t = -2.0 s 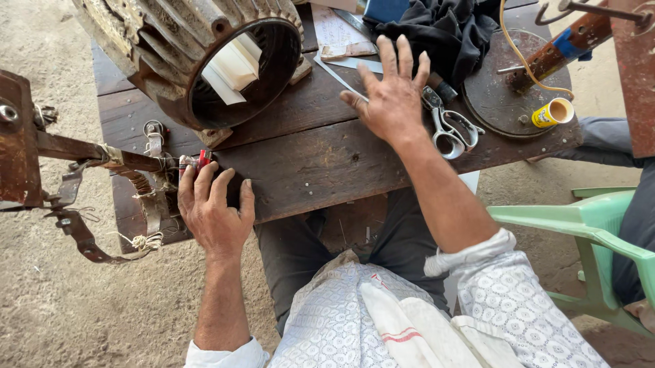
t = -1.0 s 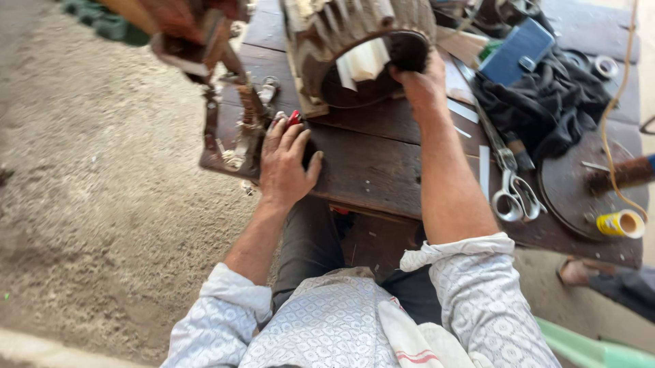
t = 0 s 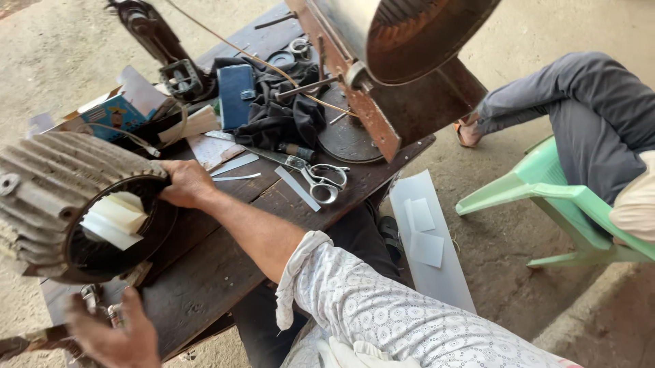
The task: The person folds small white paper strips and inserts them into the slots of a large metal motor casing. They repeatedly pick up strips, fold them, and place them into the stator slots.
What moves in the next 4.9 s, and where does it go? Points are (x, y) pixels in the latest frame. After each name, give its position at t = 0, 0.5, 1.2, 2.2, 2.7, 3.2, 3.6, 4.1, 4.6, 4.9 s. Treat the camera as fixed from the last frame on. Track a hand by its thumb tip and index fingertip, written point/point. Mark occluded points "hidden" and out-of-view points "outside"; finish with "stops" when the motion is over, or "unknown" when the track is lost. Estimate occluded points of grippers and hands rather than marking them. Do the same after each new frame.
large ribbed metal motor casing: (77, 204) (103, 224) (130, 225) (204, 241) (199, 254) (183, 245) (148, 244) (172, 247) stops
stack of white paper strips: (115, 219) (115, 219) (115, 219) (115, 219) (115, 219) (171, 226) (215, 232) (267, 239) (275, 289) (292, 322)
left hand: (130, 285)/(62, 302) (100, 252)/(1, 263) (109, 252)/(32, 255) (221, 288)/(131, 306) (208, 302)/(134, 315) (207, 315)/(134, 318) (204, 315)/(133, 316) (218, 341)/(200, 336) (288, 278)/(293, 260) (314, 302)/(322, 294)
right hand: (143, 190)/(141, 164) (143, 199)/(127, 177) (164, 189)/(156, 184) (255, 214)/(252, 209) (249, 288)/(243, 239) (238, 265)/(229, 243) (242, 239)/(233, 230) (282, 237)/(279, 225) (323, 305)/(314, 292) (335, 292)/(328, 270)

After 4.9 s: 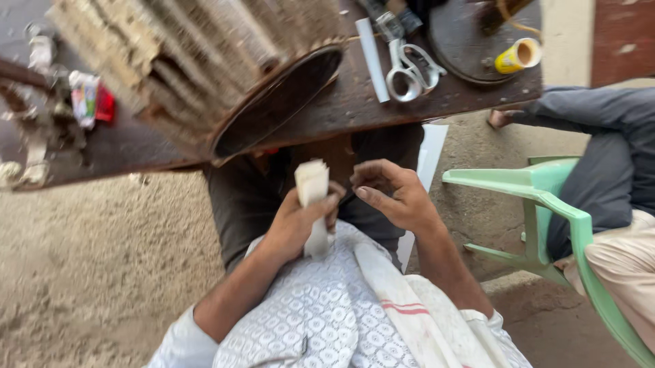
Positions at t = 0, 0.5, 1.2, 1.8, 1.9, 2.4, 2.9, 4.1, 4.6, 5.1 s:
stack of white paper strips: (313, 204) (312, 205) (344, 191) (329, 199) (328, 203) (465, 37) (469, 13) (469, 8) (465, 22) (465, 22)
left hand: (333, 196)/(342, 191) (323, 216)/(331, 217) (333, 202)/(334, 197) (323, 209)/(330, 195) (328, 213)/(335, 198) (315, 192)/(309, 169) (327, 217)/(324, 193) (327, 222)/(325, 199) stops
right hand: (356, 196)/(356, 171) (313, 202)/(322, 154) (334, 196)/(343, 173) (329, 209)/(328, 190) (331, 209)/(330, 196) (459, 89)/(472, 78) (449, 59)/(470, 45) (454, 45)/(470, 39) (460, 54)/(468, 64) (487, 88)/(491, 88)

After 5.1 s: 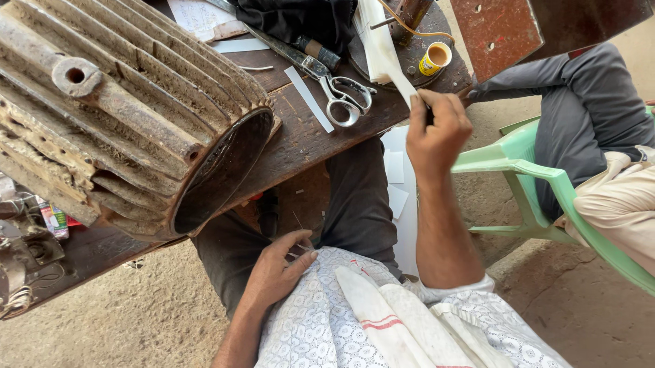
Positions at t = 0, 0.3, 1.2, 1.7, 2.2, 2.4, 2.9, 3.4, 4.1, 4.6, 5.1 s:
white paper strip: (400, 78) (347, 138) (310, 258) (313, 258) (318, 255) (318, 255) (315, 251) (318, 262) (299, 253) (304, 262) (308, 271)
left hand: (314, 254)/(308, 234) (303, 227)/(288, 192) (281, 227)/(282, 224) (292, 230)/(281, 215) (290, 230)/(283, 220) (291, 230)/(284, 222) (296, 229)/(288, 216) (286, 227)/(288, 230) (262, 229)/(271, 234) (277, 228)/(291, 230) (284, 224)/(282, 234)
right hand: (416, 95)/(419, 94) (375, 166)/(378, 163) (295, 227)/(284, 216) (302, 222)/(293, 210) (300, 222)/(293, 210) (300, 221)/(294, 213) (300, 214)/(295, 209) (294, 228)/(295, 218) (302, 215)/(293, 207) (294, 235)/(294, 223) (298, 226)/(293, 218)

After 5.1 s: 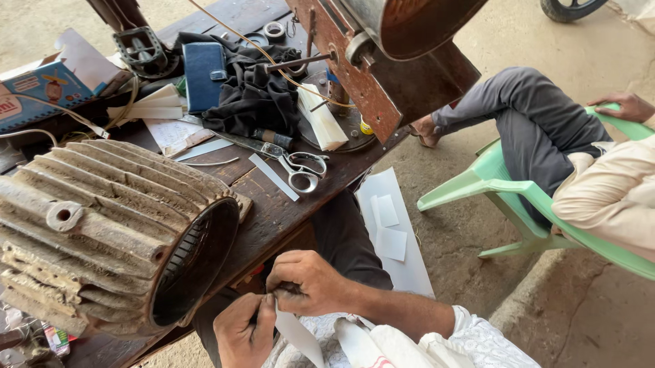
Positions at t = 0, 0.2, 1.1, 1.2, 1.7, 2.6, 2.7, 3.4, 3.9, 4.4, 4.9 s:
white paper strip: (298, 336) (295, 334) (297, 293) (294, 294) (301, 324) (303, 320) (303, 319) (292, 332) (272, 332) (287, 326) (284, 332)
left hand: (269, 295)/(269, 305) (269, 288)/(267, 300) (282, 294)/(261, 265) (277, 284)/(264, 261) (277, 294)/(277, 287) (279, 293)/(278, 281) (282, 295)/(279, 280) (264, 291)/(265, 301) (249, 305)/(258, 301) (263, 315)/(266, 319) (259, 300)/(261, 310)
right hand: (279, 293)/(273, 287) (279, 286)/(278, 279) (300, 268)/(292, 251) (299, 271)/(289, 255) (295, 285)/(285, 275) (291, 284)/(289, 278) (290, 283)/(288, 277) (276, 294)/(273, 283) (279, 306)/(266, 295) (275, 314)/(268, 307) (273, 295)/(271, 288)

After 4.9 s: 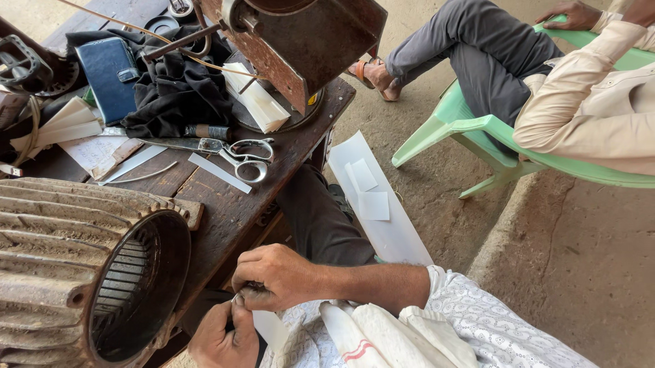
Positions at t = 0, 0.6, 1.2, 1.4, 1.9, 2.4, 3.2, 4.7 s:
white paper strip: (267, 326) (249, 295) (251, 307) (243, 314) (225, 323) (182, 258) (192, 264) (152, 261)
left hand: (236, 301)/(242, 310) (233, 302)/(247, 308) (253, 312)/(247, 309) (239, 317)/(237, 311) (213, 322)/(213, 318) (167, 356)/(166, 348) (106, 350)/(102, 348) outside
right hand: (246, 295)/(241, 288) (243, 287)/(234, 276) (251, 294)/(240, 297) (246, 307)/(231, 302) (242, 328)/(213, 314) (185, 257)/(182, 244) (193, 258)/(193, 247) (165, 263)/(167, 255)

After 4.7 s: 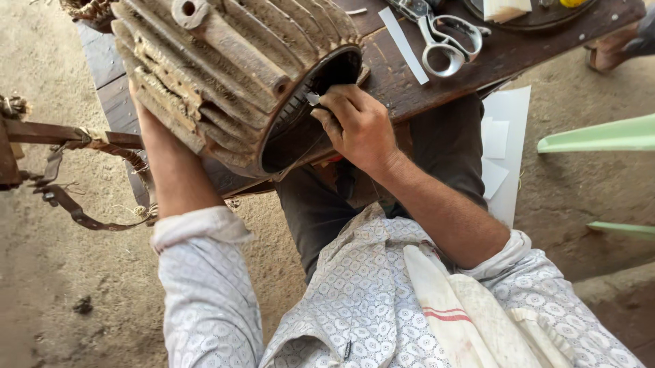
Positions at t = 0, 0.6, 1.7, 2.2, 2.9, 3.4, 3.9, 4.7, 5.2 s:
white paper strip: hidden hidden hidden hidden hidden (523, 3) outside (404, 122) (367, 200)
left hand: (158, 31)/(163, 17) (180, 10)/(194, 7) outside/(191, 0) outside (243, 197)/(233, 194) (327, 203)/(326, 197) (383, 201)/(382, 191) (387, 185)/(385, 146) (360, 183)/(366, 175)
right hand: (316, 110)/(323, 103) (314, 104)/(320, 93) (315, 104)/(322, 95) (318, 110)/(327, 99) (512, 17)/outside (533, 10)/(535, 12) (512, 22)/(530, 32) (468, 135)/(471, 130) (487, 250)/(498, 226)

